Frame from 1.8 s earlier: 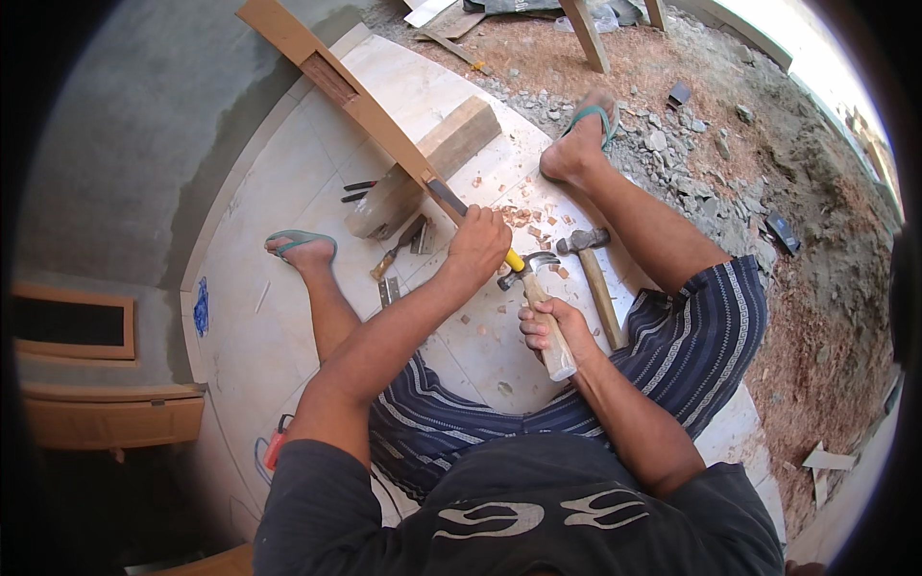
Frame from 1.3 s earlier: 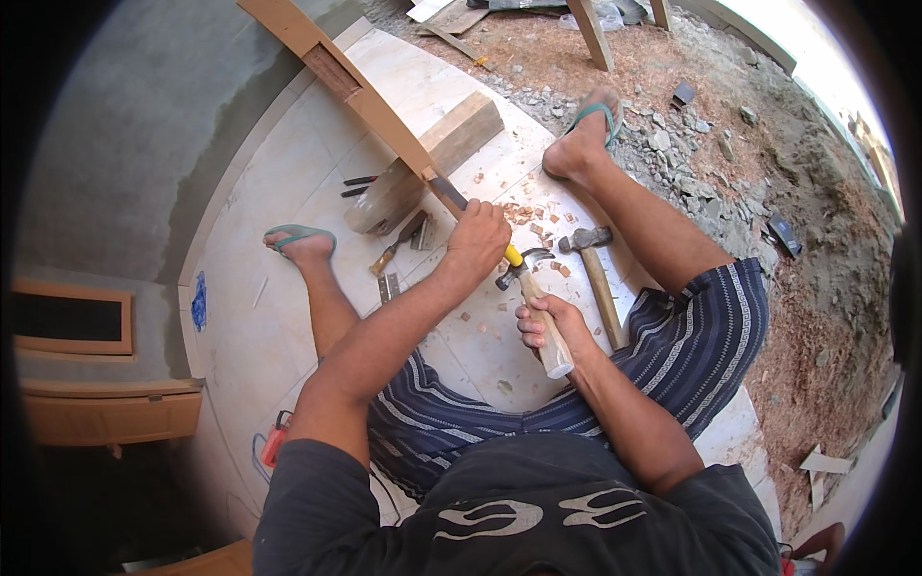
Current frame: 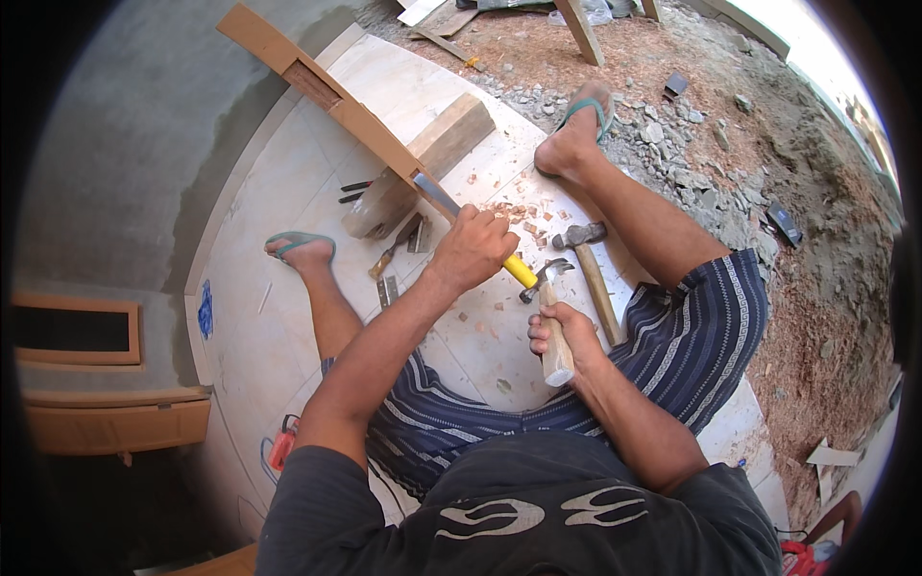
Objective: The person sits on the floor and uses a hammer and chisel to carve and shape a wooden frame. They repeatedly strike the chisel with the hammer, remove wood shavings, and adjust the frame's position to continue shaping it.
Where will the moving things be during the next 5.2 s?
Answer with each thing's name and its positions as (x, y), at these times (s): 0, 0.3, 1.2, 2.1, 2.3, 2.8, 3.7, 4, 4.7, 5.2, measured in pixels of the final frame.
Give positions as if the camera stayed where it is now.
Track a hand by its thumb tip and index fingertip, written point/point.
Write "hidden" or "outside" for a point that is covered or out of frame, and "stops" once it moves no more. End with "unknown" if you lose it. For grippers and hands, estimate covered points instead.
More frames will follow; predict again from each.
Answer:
yellow-handled chisel: (477, 232) (473, 234) (469, 225) (472, 228) (480, 241) (474, 236) (475, 229) (481, 227) (477, 243) (507, 263)
claw hammer with wooden handle: (553, 324) (545, 330) (537, 315) (540, 316) (556, 312) (561, 311) (577, 304) (580, 336) (580, 313) (589, 312)
left hand: (504, 246)/(501, 247) (500, 247)/(494, 250) (490, 238)/(487, 239) (494, 240)/(491, 239) (517, 251)/(514, 248) (515, 242)/(495, 251) (508, 244)/(500, 248) (510, 243)/(504, 245) (502, 261)/(497, 258) (541, 270)/(527, 265)
right hand: (544, 310)/(542, 308) (539, 315)/(533, 315) (529, 303)/(525, 304) (533, 311)/(528, 303) (547, 307)/(545, 298) (553, 306)/(552, 297) (538, 310)/(547, 302) (530, 318)/(535, 328) (555, 317)/(558, 322) (566, 311)/(568, 316)

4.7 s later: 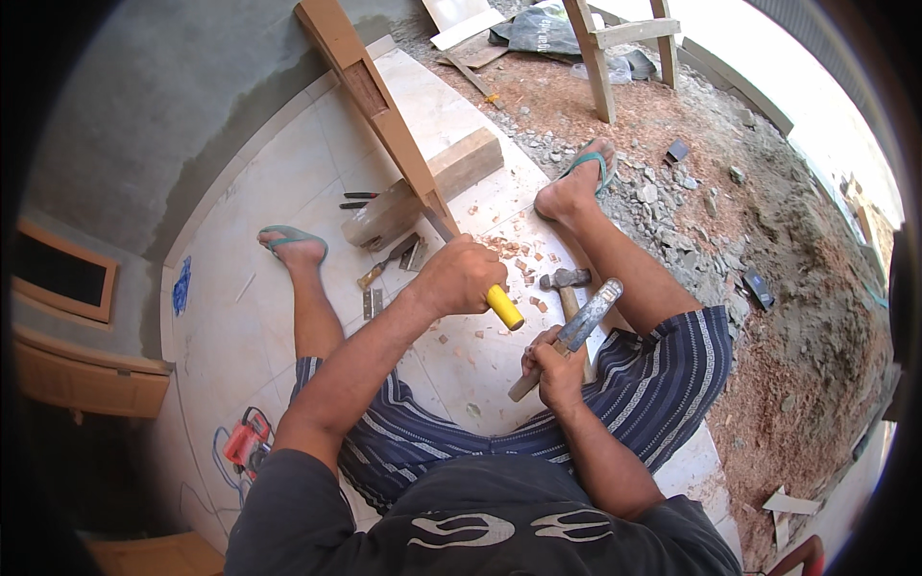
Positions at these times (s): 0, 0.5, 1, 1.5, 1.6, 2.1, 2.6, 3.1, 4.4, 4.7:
yellow-handled chisel: (474, 269) (499, 292) (390, 199) (404, 158) (408, 160) (438, 164) (429, 153) (433, 160) (426, 227) (422, 226)
claw hammer with wooden handle: (559, 347) (567, 347) (565, 346) (566, 346) (567, 346) (571, 260) (522, 204) (478, 203) (543, 304) (533, 301)
left hand: (493, 290)/(490, 287) (529, 303)/(517, 296) (429, 184)/(426, 199) (442, 131)/(440, 154) (447, 136)/(440, 161) (495, 162)/(479, 175) (476, 160)/(475, 157) (472, 160)/(456, 168) (441, 227)/(440, 218) (437, 219)/(437, 215)
right hand: (535, 349)/(537, 353) (546, 344)/(548, 349) (544, 342)/(544, 349) (544, 340)/(544, 347) (543, 340)/(545, 347) (555, 279)/(588, 216) (491, 228)/(514, 144) (472, 226)/(487, 160) (528, 303)/(539, 290) (518, 300)/(532, 283)

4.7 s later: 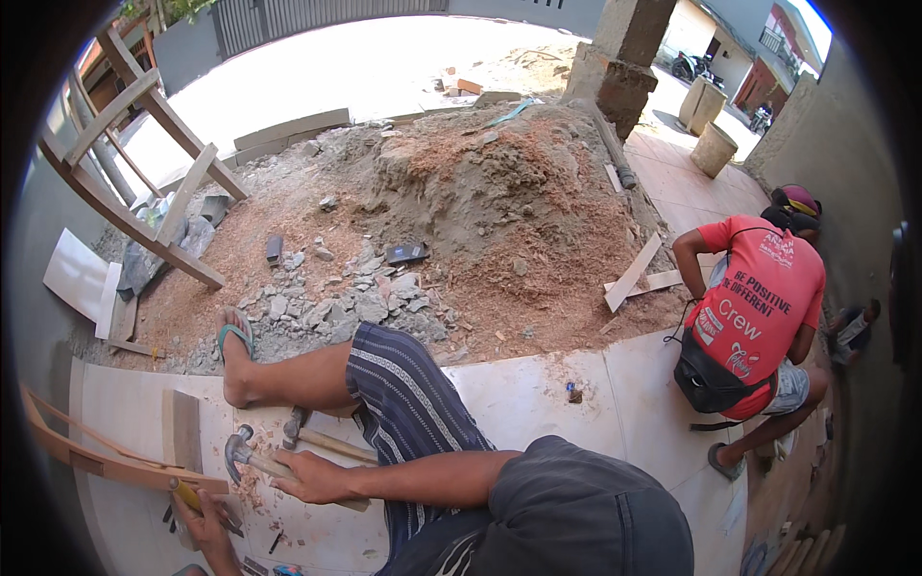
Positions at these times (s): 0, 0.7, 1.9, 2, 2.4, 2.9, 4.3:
yellow-handled chisel: (196, 503) (174, 513) (183, 492) (186, 497) (189, 495) (179, 506) (205, 461)
claw hammer with wooden handle: (284, 472) (296, 490) (306, 469) (302, 471) (299, 470) (308, 473) (312, 436)
left hand: (195, 490)/(194, 487) (190, 465)/(197, 474) (195, 471)/(190, 498) (199, 474)/(192, 500) (201, 479)/(194, 500) (192, 485)/(194, 505) (216, 432)/(207, 446)
right hand: (275, 484)/(271, 463) (294, 501)/(298, 485) (291, 487)/(300, 475) (290, 487)/(294, 472) (288, 484)/(295, 472) (293, 488)/(305, 479) (291, 440)/(304, 441)

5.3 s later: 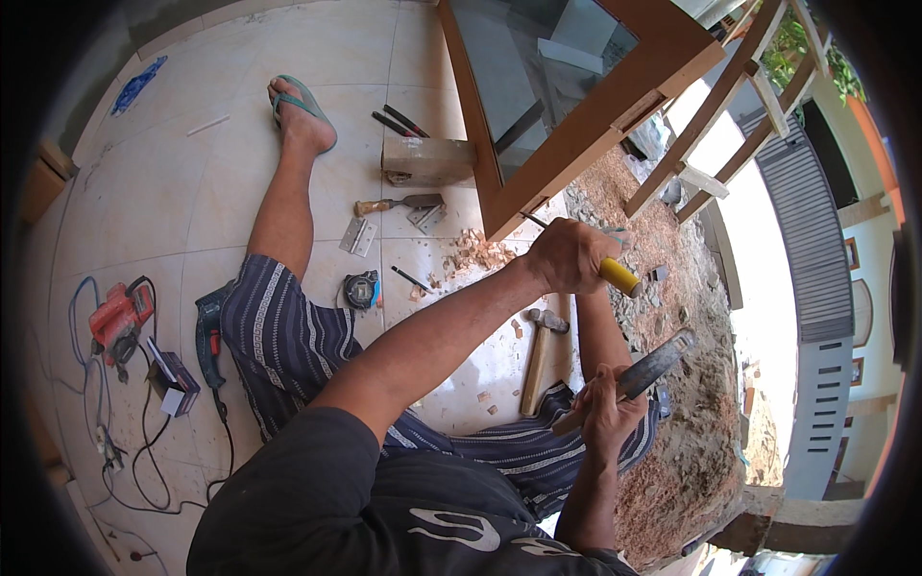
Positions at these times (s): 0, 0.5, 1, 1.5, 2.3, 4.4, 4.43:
yellow-handled chisel: (583, 256) (580, 255) (582, 254) (580, 238) hidden (587, 244) (587, 243)
claw hammer with wooden handle: (614, 393) (605, 342) (622, 356) (621, 317) (580, 307) (625, 332) (629, 337)
left hand: (622, 261)/(602, 260) (615, 265)/(604, 262) (622, 255)/(604, 257) (621, 248)/(602, 244) (578, 240)/(556, 235) (632, 251)/(603, 250) (633, 252)/(602, 251)
right hand: (604, 368)/(605, 376) (596, 325)/(599, 336) (604, 327)/(606, 334) (612, 309)/(608, 316) (569, 314)/(574, 304) (609, 323)/(610, 329) (612, 326)/(612, 328)

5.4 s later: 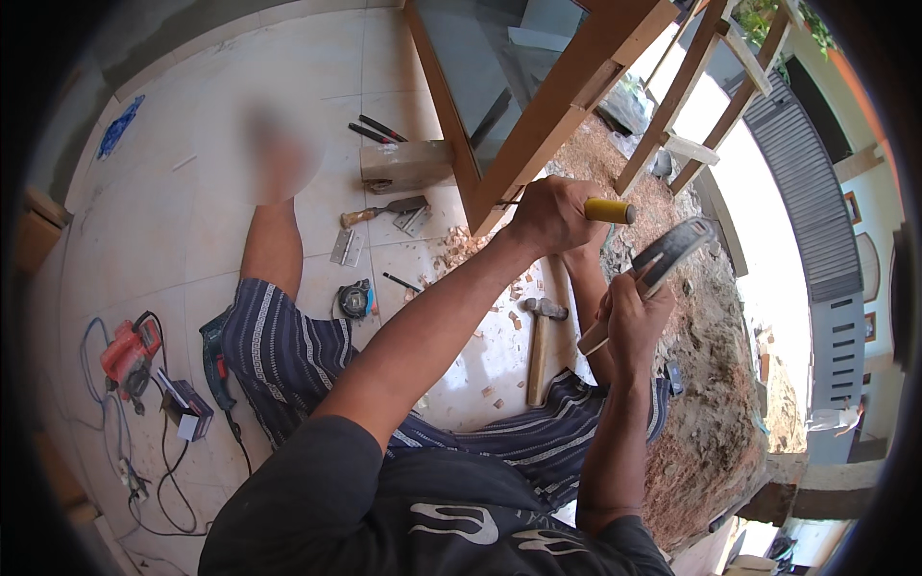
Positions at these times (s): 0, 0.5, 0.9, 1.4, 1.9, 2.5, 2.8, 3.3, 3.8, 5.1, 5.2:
yellow-handled chisel: (569, 207) (583, 231) (575, 234) (574, 236) (576, 232) (577, 207) (576, 207) (589, 238) (580, 233) (579, 226) (576, 220)
claw hammer with wooden handle: (638, 291) (656, 341) (642, 357) (643, 366) (633, 340) (648, 304) (643, 296) (661, 332) (644, 347) (626, 308) (639, 312)
left hand: (610, 210)/(583, 208) (626, 232)/(599, 233) (617, 238)/(590, 239) (608, 246)/(591, 242) (617, 235)/(587, 235) (622, 209)/(594, 210) (616, 210)/(595, 208) (622, 241)/(607, 239) (625, 235)/(600, 238) (625, 231)/(594, 230) (625, 228)/(593, 225)
right hand: (619, 275)/(619, 283) (645, 317)/(648, 324) (622, 338)/(623, 349) (620, 335)/(620, 342) (599, 309)/(604, 315) (625, 283)/(625, 289) (619, 279)/(620, 285) (646, 305)/(650, 311) (628, 329)/(628, 333) (617, 309)/(621, 317) (624, 306)/(624, 308)

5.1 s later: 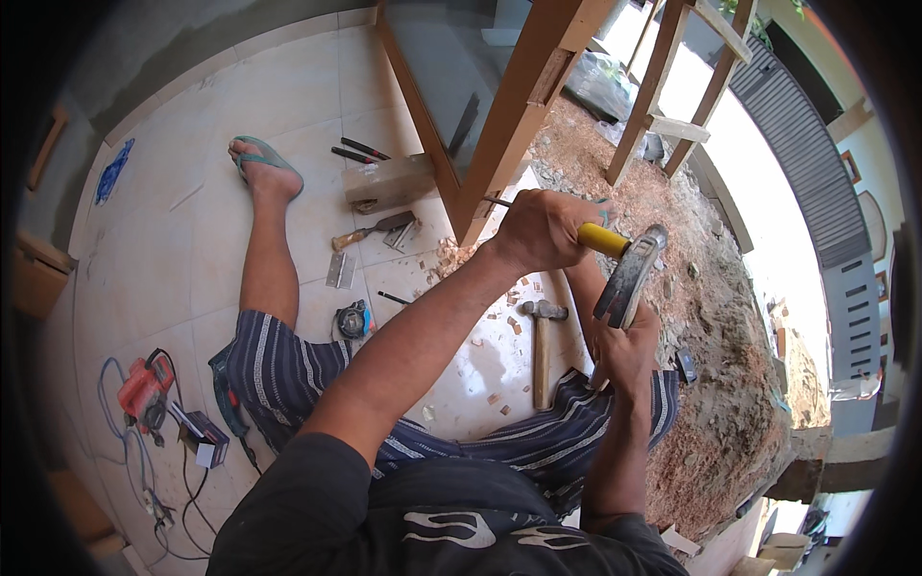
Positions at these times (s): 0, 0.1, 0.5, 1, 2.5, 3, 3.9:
yellow-handled chisel: (560, 226) (556, 220) (555, 203) (520, 275) (482, 268) (484, 266) (476, 262)
claw hammer with wooden handle: (619, 305) (633, 308) (659, 295) (606, 346) (526, 387) (513, 377) (505, 370)
left hand: (609, 226)/(578, 229) (608, 223)/(575, 224) (601, 205)/(568, 207) (527, 289)/(544, 278) (483, 235)/(493, 239) (483, 234)/(494, 239) (477, 228)/(485, 233)
right hand: (610, 307)/(615, 315) (616, 303)/(617, 305) (621, 287)/(621, 280) (604, 320)/(580, 317) (518, 374)/(514, 366) (508, 353)/(504, 358) (497, 350)/(496, 354)

